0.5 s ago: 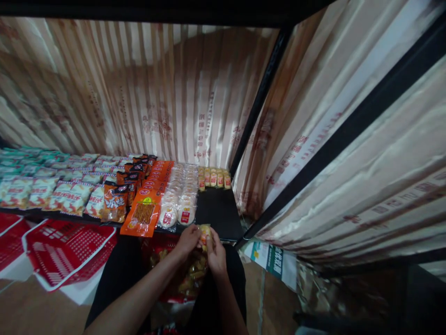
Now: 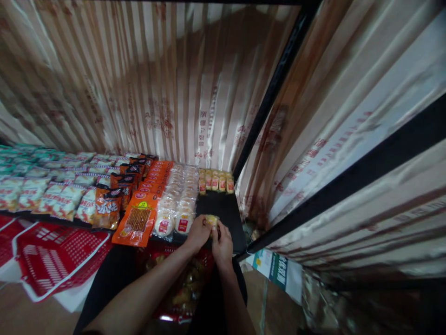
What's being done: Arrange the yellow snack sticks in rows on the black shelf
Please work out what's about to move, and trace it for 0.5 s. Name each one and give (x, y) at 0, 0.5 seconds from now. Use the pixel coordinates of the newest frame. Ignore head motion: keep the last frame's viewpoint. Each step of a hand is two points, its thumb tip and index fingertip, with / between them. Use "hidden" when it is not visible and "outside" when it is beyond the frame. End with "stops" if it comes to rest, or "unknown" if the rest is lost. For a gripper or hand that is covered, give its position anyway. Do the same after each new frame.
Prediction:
yellow snack stick packet: (212, 221) (215, 212)
left hand: (209, 224)/(212, 219) (212, 213)/(213, 208)
right hand: (215, 227)/(215, 221) (216, 218)/(219, 211)

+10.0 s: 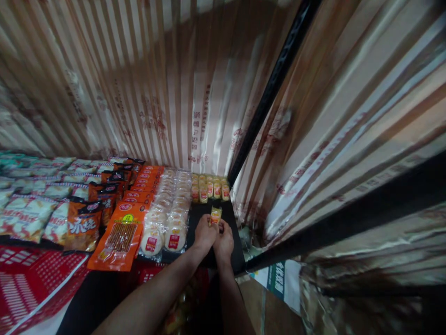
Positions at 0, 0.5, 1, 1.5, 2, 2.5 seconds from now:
yellow snack stick packet: (216, 216) (217, 198) (214, 193) stops
left hand: (214, 224)/(214, 217) (218, 206)/(218, 203) unknown
right hand: (218, 224)/(218, 220) (219, 207)/(219, 204) (216, 202)/(216, 198) (216, 200)/(217, 194) stops

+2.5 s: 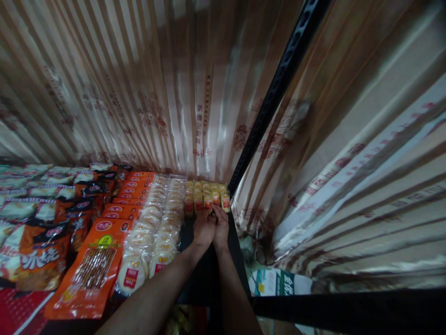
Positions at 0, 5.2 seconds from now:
left hand: (211, 217)/(215, 213) (139, 329)/(144, 321)
right hand: (214, 216)/(211, 205) (152, 320)/(148, 321)

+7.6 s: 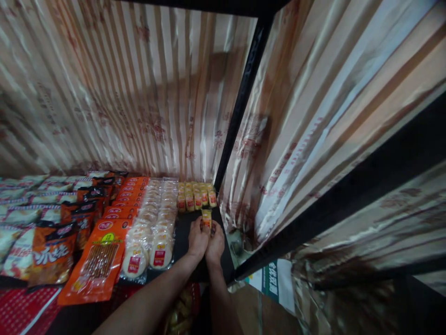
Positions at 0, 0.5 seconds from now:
yellow snack stick packet: (206, 220) (208, 204)
left hand: (204, 227)/(203, 218) (208, 212)/(210, 209)

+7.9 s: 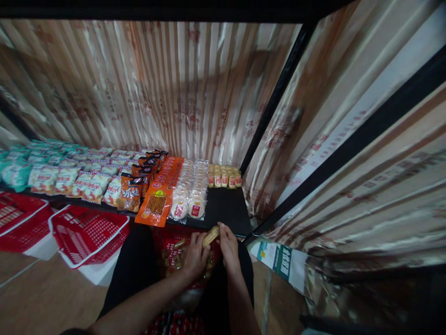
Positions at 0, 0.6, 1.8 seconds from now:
yellow snack stick packet: (210, 236) (218, 227) (226, 209)
left hand: (207, 246)/(208, 234) (213, 233)/(214, 227) (220, 218)/(220, 210)
right hand: (221, 225)/(217, 223) (223, 228)/(220, 224) (228, 214)/(227, 211)

